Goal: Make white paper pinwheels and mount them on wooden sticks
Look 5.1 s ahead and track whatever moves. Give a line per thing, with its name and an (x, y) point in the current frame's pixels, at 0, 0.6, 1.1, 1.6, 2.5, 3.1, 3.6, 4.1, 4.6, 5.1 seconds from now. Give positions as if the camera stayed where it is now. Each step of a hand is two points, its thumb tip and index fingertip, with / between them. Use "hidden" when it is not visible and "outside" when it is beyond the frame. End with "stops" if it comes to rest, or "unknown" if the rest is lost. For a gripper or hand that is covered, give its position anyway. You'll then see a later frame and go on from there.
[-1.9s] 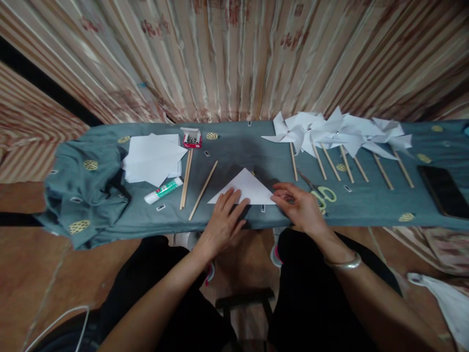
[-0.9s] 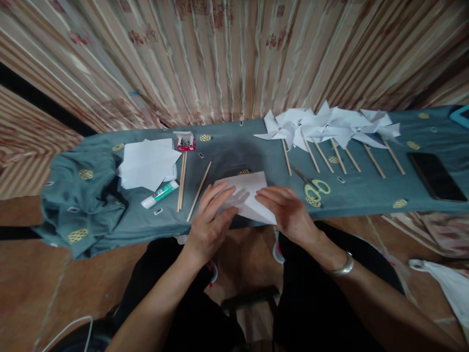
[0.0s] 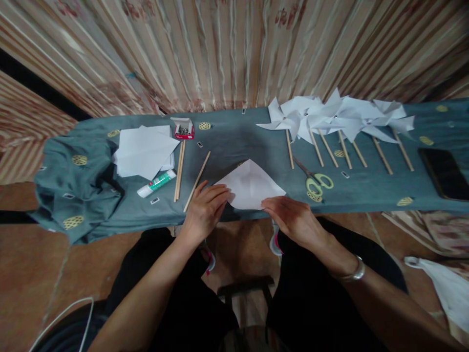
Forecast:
left hand: (226, 200)/(233, 196) (229, 204)/(237, 201) (227, 195)/(230, 184) (234, 193)/(231, 176) (256, 211)/(255, 186) (256, 212)/(254, 187) (255, 213)/(256, 188) (252, 213)/(255, 188) (226, 217)/(230, 191) (220, 219)/(217, 193)
right hand: (267, 210)/(260, 211) (269, 197)/(264, 196) (265, 187)/(265, 179) (264, 180)/(266, 171) (265, 178)/(266, 171) (265, 178)/(266, 171) (261, 180)/(266, 168) (257, 187)/(267, 169) (282, 187)/(283, 171) (287, 185)/(278, 179)

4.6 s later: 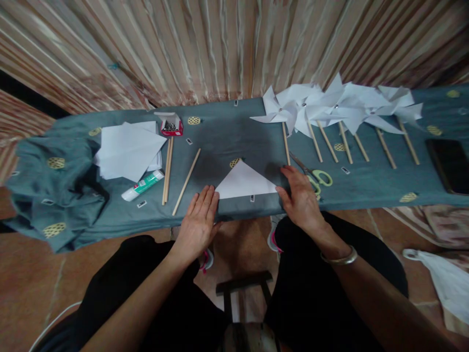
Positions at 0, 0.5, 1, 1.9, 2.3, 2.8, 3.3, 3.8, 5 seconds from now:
creased white paper square: (244, 182) (243, 180) (243, 174) (246, 167) (239, 187) (223, 171) (226, 165) hidden hidden
scissors with light green handles: (311, 174) (311, 174) (311, 174) (311, 174) (311, 174) (311, 174) (311, 174) hidden (248, 187)
left hand: (219, 218)/(221, 191) (212, 222)/(206, 195) (215, 206)/(215, 186) (218, 190)/(226, 180) (201, 181)/(216, 179) (194, 172)/(202, 170) (206, 176)/(196, 153) unknown
right hand: (278, 186)/(279, 169) (282, 184)/(273, 177) (282, 156)/(269, 171) (277, 161)/(273, 168) (265, 177)/(256, 171) (244, 172)/(243, 176) (254, 159)/(253, 168) (291, 163)/(285, 163) (250, 197)/(244, 188)

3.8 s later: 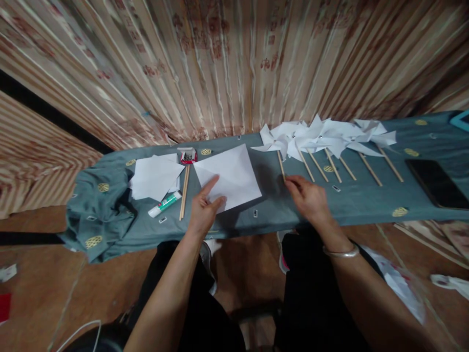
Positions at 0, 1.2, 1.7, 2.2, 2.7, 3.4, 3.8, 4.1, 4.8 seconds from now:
scissors with light green handles: hidden (248, 203) (242, 170) (246, 164) (236, 199) (240, 194) stops
right hand: (286, 184)/(282, 184) (252, 209)/(247, 204) (240, 170)/(242, 172) (234, 172)/(238, 169) (236, 206)/(230, 207) (239, 198)/(231, 200) stops

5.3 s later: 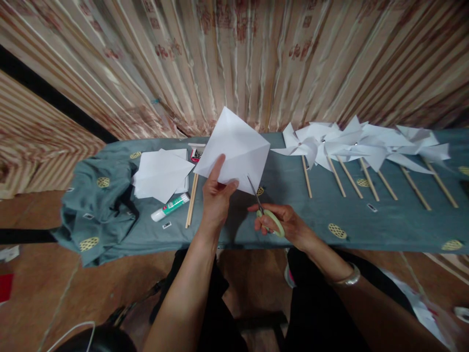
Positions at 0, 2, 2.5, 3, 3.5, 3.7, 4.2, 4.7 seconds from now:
creased white paper square: (234, 153) hidden hidden (245, 155) (249, 158) stops

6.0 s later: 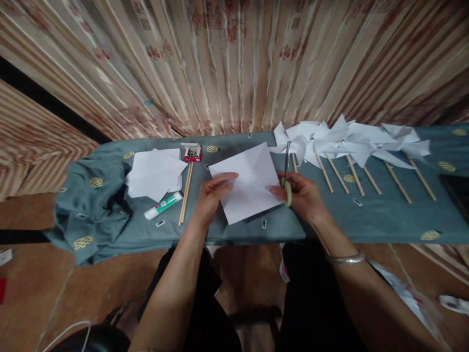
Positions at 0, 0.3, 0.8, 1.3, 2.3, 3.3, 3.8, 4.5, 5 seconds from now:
creased white paper square: (247, 183) (258, 165) (244, 169) (210, 156) (225, 161) (224, 161) (230, 162) (227, 165) (232, 167)
scissors with light green handles: (286, 178) (295, 170) (275, 180) (260, 212) (257, 206) stops
left hand: (235, 185)/(235, 175) (228, 177)/(218, 156) (243, 182)/(233, 168) (216, 170)/(205, 159) (227, 176)/(215, 161) (225, 176)/(214, 161) (230, 178)/(222, 163) (229, 177)/(221, 164) (234, 181)/(226, 167)
right hand: (270, 190)/(276, 179) (273, 180)/(282, 174) (256, 189)/(263, 183) (251, 224)/(256, 224) (248, 218)/(252, 219) (247, 222)/(251, 217) stops

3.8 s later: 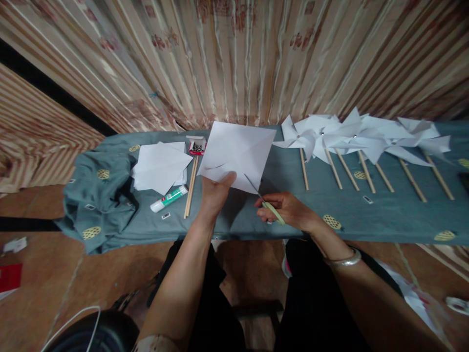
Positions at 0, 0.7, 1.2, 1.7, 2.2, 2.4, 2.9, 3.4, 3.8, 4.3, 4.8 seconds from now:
creased white paper square: (236, 155) (234, 158) (238, 160) (237, 162) (242, 162) (242, 162) (242, 164) (242, 165) (242, 165) (229, 160) (252, 173)
scissors with light green handles: (263, 199) (262, 199) (264, 198) (263, 198) (265, 198) (265, 198) (265, 197) (264, 198) (264, 198) (269, 201) (309, 169)
left hand: (236, 171)/(228, 157) (235, 171)/(227, 157) (240, 175)/(232, 161) (239, 175)/(233, 164) (242, 178)/(233, 163) (242, 178)/(233, 163) (243, 179)/(235, 167) (244, 179)/(236, 167) (243, 179)/(236, 167) (232, 173)/(223, 163) (245, 188)/(238, 176)
right hand: (253, 215)/(257, 212) (253, 215)/(256, 210) (253, 213)/(256, 210) (254, 214)/(256, 209) (255, 214)/(255, 209) (255, 214)/(255, 209) (254, 214)/(255, 208) (253, 213)/(255, 210) (253, 212)/(257, 210) (264, 216)/(265, 216) (299, 169)/(289, 173)

